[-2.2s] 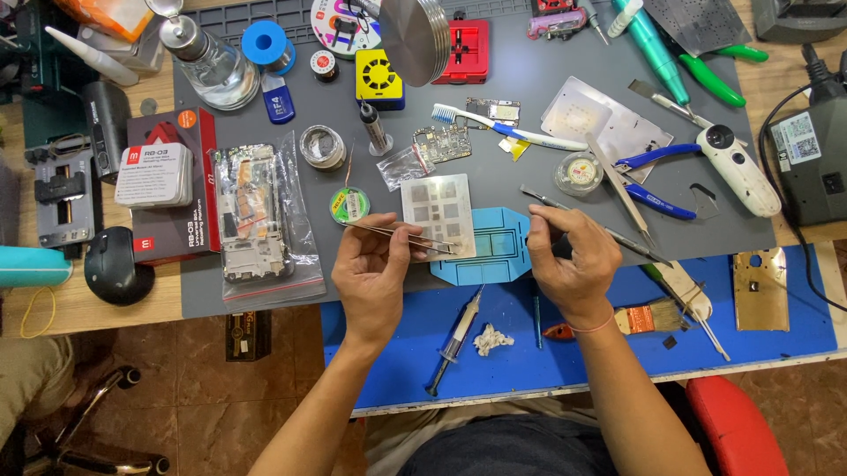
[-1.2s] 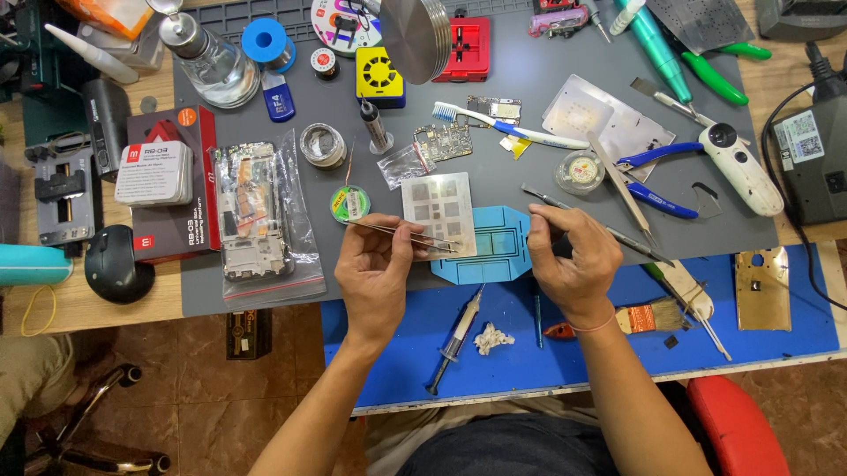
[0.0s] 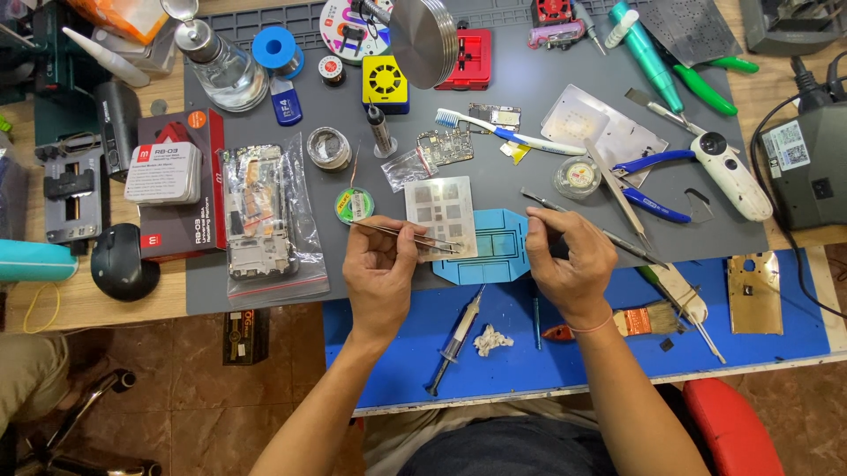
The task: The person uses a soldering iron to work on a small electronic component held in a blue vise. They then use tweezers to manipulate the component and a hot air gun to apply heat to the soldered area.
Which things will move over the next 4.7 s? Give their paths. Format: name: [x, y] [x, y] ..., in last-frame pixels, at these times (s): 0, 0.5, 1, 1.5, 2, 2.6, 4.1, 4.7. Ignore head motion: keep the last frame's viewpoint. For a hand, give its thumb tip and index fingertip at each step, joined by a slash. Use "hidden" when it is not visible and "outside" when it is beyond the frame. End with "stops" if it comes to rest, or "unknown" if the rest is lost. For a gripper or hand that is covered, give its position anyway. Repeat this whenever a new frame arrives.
black and teal hot air gun: hidden hidden outside outside outside [650, 284] [596, 273] [596, 276]
right hand: [536, 216]/[529, 210] [537, 217]/[533, 210] outside outside outside [614, 255]/[692, 240] [564, 259]/[629, 235] [563, 262]/[631, 236]

